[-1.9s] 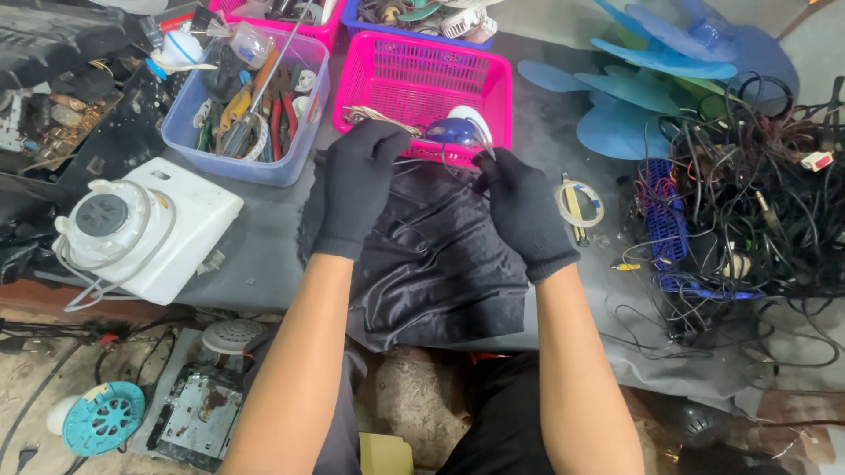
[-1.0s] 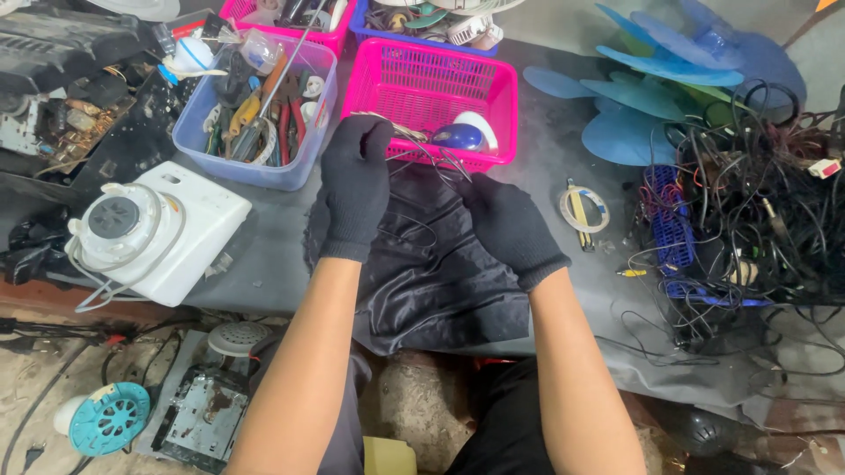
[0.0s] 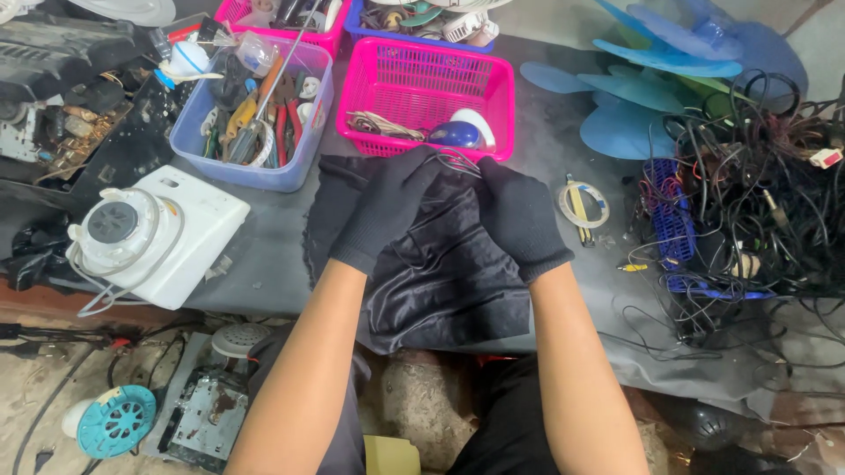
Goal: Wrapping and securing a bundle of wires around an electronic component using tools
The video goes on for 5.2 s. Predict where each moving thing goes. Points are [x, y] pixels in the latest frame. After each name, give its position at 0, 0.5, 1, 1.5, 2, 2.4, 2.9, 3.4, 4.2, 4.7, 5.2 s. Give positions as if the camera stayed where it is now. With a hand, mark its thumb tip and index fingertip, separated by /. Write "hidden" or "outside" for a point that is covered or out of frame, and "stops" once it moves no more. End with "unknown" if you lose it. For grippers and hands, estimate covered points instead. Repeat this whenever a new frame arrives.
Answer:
thin black cable: [456, 164] [453, 158] [466, 153] [464, 163] [468, 161] [480, 161] [455, 173] [453, 181] [458, 163] [459, 153] [454, 157]
left hand: [441, 162]/[453, 149] [430, 149]/[439, 144] [469, 176]/[473, 137] [452, 167]/[445, 163] [458, 170]/[451, 163] [462, 176]/[451, 168] [451, 191]/[443, 190] [457, 176]/[452, 186] [464, 153]/[460, 145] [460, 157]/[464, 131] [461, 161]/[465, 143]
right hand: [477, 184]/[480, 172] [478, 179]/[478, 164] [462, 179]/[466, 168] [457, 173]/[464, 151] [504, 138]/[493, 148] [549, 134]/[548, 112] [452, 179]/[467, 192] [454, 189]/[460, 184] [462, 177]/[464, 159] [466, 167]/[461, 137] [457, 167]/[453, 143]

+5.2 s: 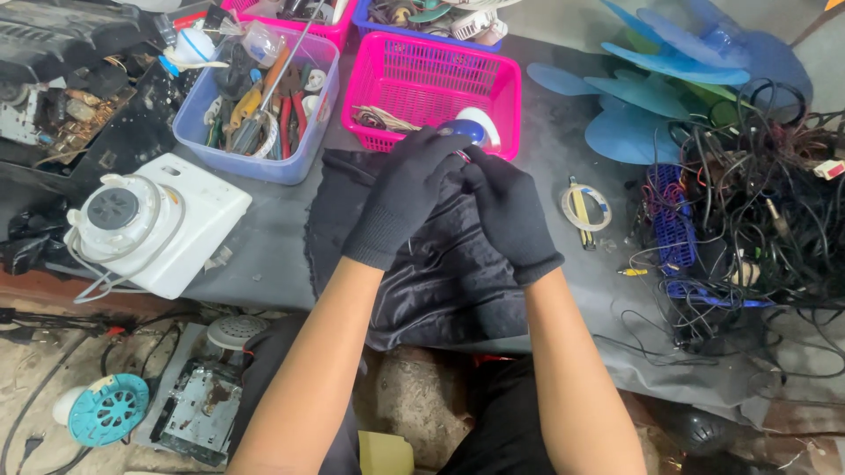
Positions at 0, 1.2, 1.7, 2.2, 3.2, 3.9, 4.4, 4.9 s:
thin black cable: [461, 156] [491, 141] [477, 141] [472, 138] [534, 151] [552, 147] [547, 154] [540, 144]
left hand: [468, 159]/[472, 141] [468, 163]/[477, 147] [477, 155]/[479, 115] [473, 148]/[471, 117] [478, 200]/[479, 194] [503, 203]/[500, 206] [526, 193]/[514, 181] [514, 183]/[508, 176]
right hand: [464, 166]/[461, 142] [506, 147]/[500, 165] [486, 137]/[482, 137] [478, 145]/[470, 142] [551, 133]/[536, 136] [587, 119]/[545, 164] [571, 126]/[550, 138] [553, 126]/[534, 126]

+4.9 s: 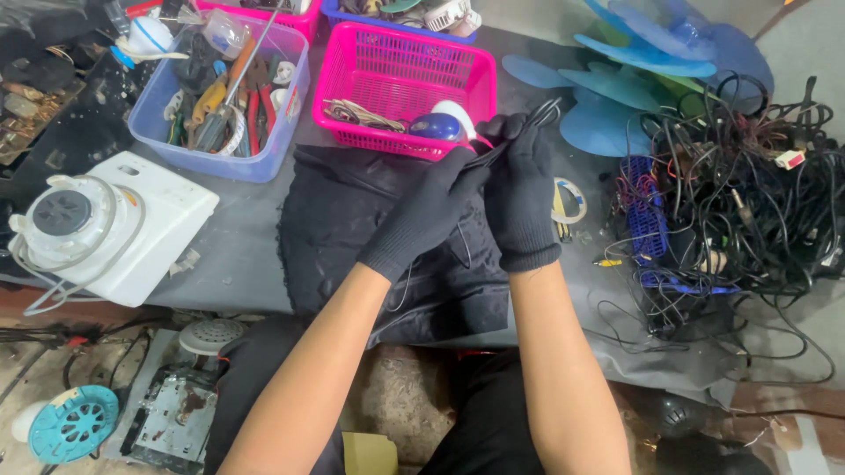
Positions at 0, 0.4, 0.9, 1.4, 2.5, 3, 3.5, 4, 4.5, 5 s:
thin black cable: [515, 136] [483, 146] [450, 160] [435, 143] [432, 135] [500, 131] [540, 115] [437, 139] stops
left hand: [490, 175]/[484, 169] [455, 165]/[449, 160] [456, 171]/[450, 153] [448, 148]/[438, 128] [439, 139]/[427, 114] [463, 180]/[463, 167] [454, 189]/[458, 188] [412, 143]/[419, 157] [419, 144]/[421, 157] [419, 148]/[420, 165]
right hand: [527, 117]/[509, 118] [557, 123]/[602, 89] [465, 174]/[457, 172] [456, 153]/[449, 162] [428, 162]/[437, 161] [494, 131]/[482, 141] [520, 123]/[514, 134] [447, 154]/[451, 167] [449, 154]/[455, 160] [429, 166]/[445, 173]

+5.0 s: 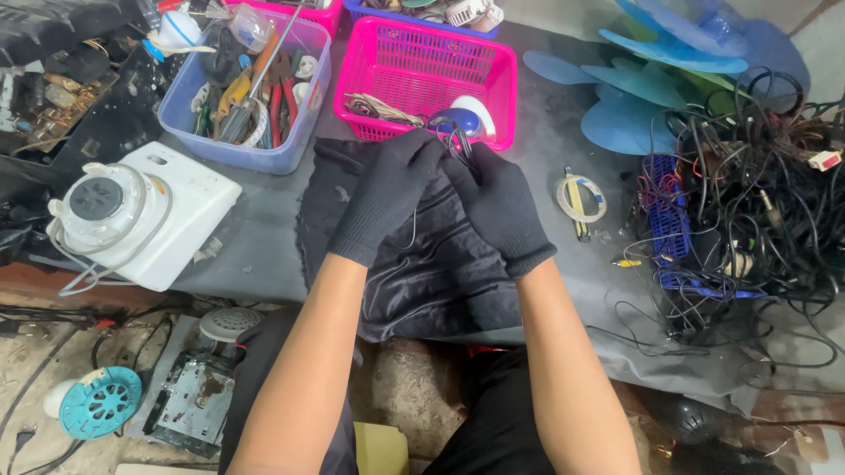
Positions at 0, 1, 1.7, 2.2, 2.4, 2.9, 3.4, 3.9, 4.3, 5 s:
thin black cable: [452, 139] [448, 139] [465, 130] [477, 127] [478, 126] [459, 132] [448, 139] [454, 136] [441, 133] [519, 118]
left hand: [439, 145]/[439, 161] [447, 141]/[448, 136] [454, 160]/[459, 125] [465, 166]/[464, 163] [461, 168]/[465, 156] [457, 148]/[461, 123] [448, 149]/[456, 147] [474, 153]/[463, 146] [463, 140]/[447, 143] [456, 153]/[446, 173]
right hand: [448, 163]/[464, 170] [448, 168]/[453, 162] [466, 145]/[473, 146] [478, 129]/[479, 167] [477, 131]/[475, 165] [458, 147]/[462, 161] [450, 173]/[460, 169] [458, 170]/[468, 163] [444, 162]/[445, 153] [493, 129]/[484, 155]

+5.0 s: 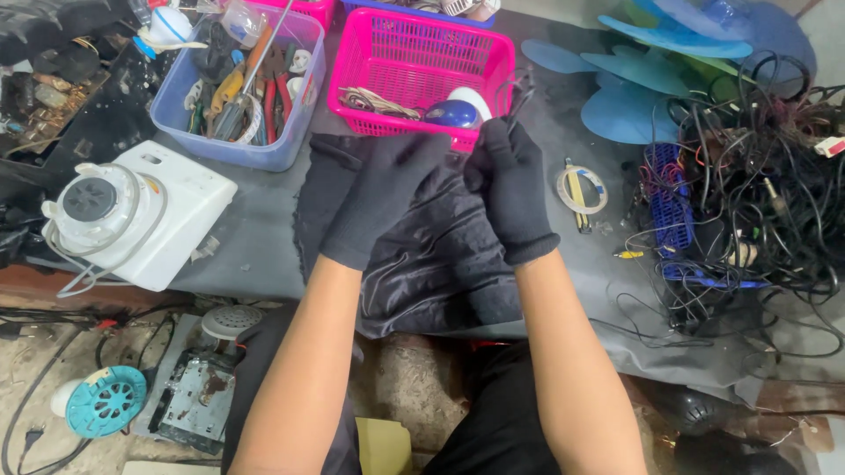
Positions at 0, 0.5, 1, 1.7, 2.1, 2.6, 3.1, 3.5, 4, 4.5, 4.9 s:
thin black cable: [515, 108] [519, 113] [463, 117] [439, 128] [416, 127] [434, 138] [464, 156] [478, 173] [498, 182] [498, 179] [480, 133]
roll of tape: [581, 190] [581, 190] [581, 190] [581, 190] [581, 190] [581, 190] [581, 190] [581, 190] [584, 186] [580, 185] [555, 149]
left hand: [451, 146]/[442, 167] [451, 147]/[449, 146] [447, 139]/[449, 135] [443, 140]/[448, 150] [451, 127]/[457, 130] [461, 122]/[471, 114] [457, 161]/[414, 86] [469, 182]/[449, 162] [479, 197]/[473, 186] [480, 193]/[476, 179] [484, 150]/[466, 163]
right hand: [489, 121]/[481, 148] [502, 117]/[489, 144] [456, 128]/[459, 153] [431, 153]/[441, 147] [427, 170]/[432, 160] [434, 172]/[445, 171] [489, 184]/[487, 175] [465, 195]/[481, 176] [568, 197]/[585, 176] [566, 204]/[575, 196] [535, 187]/[540, 174]

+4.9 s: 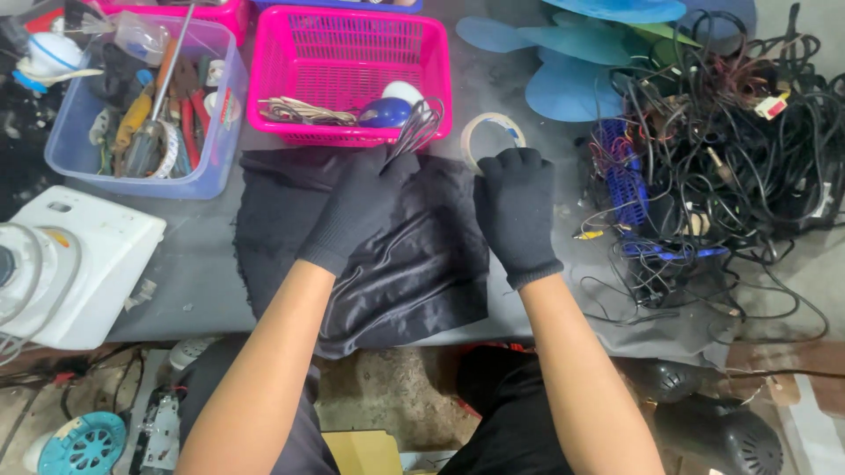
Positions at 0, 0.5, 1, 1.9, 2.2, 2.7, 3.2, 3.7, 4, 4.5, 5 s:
thin black cable: [411, 136] [356, 111] [359, 128] [357, 127] [373, 137] [384, 140] [395, 141] [398, 142] [402, 139] [387, 127] [390, 133]
roll of tape: [492, 142] [401, 150] [400, 164] [416, 187] [403, 194] [403, 191] [404, 188] [409, 191] [417, 190] [397, 185] [375, 195]
left hand: [417, 154]/[401, 170] [376, 131]/[375, 148] [385, 149]/[377, 166] [342, 160]/[333, 134] [362, 152]/[348, 174] [369, 174]/[365, 172] [376, 174]/[373, 170] [379, 166]/[374, 169] [382, 159]/[374, 178] [372, 154]/[363, 172] [377, 159]/[365, 154]
right hand: [479, 184]/[481, 171] [398, 196]/[394, 181] [426, 153]/[427, 148] [386, 172]/[393, 161] [369, 186]/[371, 171] [371, 186]/[378, 165] [377, 197]/[386, 171] [378, 200]/[390, 175] [384, 206]/[395, 181] [408, 158]/[397, 160] [377, 191]/[376, 192]

